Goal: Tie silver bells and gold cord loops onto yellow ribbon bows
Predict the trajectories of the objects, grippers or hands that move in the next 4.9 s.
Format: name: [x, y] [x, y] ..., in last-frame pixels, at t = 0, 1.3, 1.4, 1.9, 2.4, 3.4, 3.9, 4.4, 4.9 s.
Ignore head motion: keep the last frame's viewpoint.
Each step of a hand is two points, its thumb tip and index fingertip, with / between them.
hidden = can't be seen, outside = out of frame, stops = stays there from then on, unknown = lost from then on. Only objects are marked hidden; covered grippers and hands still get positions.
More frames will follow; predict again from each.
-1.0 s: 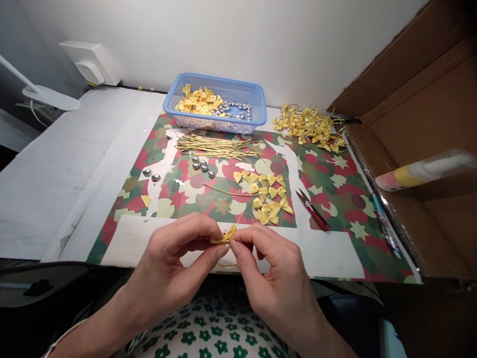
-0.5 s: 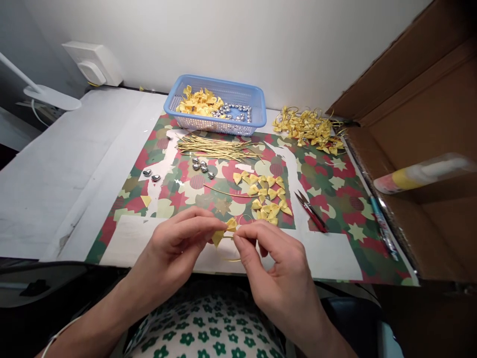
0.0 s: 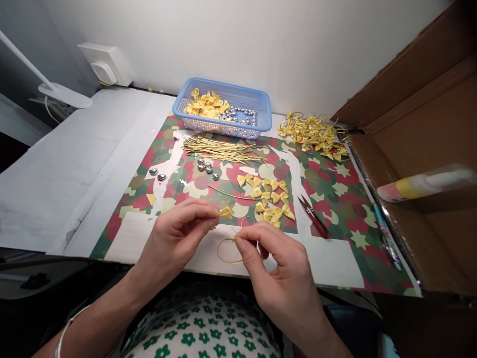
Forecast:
yellow ribbon bow: [222, 214] [229, 229] [228, 228] [226, 230] [225, 233] [221, 220] [221, 219] [215, 205] [217, 220]
gold cord loop: [230, 251] [225, 245] [225, 247] [218, 250] [213, 251] [213, 240] [216, 240] [209, 223] [211, 236]
left hand: [216, 219]/[221, 219] [222, 234]/[229, 231] [222, 233]/[227, 228] [223, 235]/[226, 230] [220, 234]/[220, 228] [217, 224]/[212, 219] [215, 226]/[217, 223] [211, 209]/[205, 205] [215, 223]/[208, 218]
right hand: [244, 236]/[237, 249] [239, 237]/[229, 239] [252, 232]/[240, 226] [251, 234]/[231, 235] [244, 225]/[239, 233] [243, 270]/[217, 275] [243, 229]/[228, 226] unknown

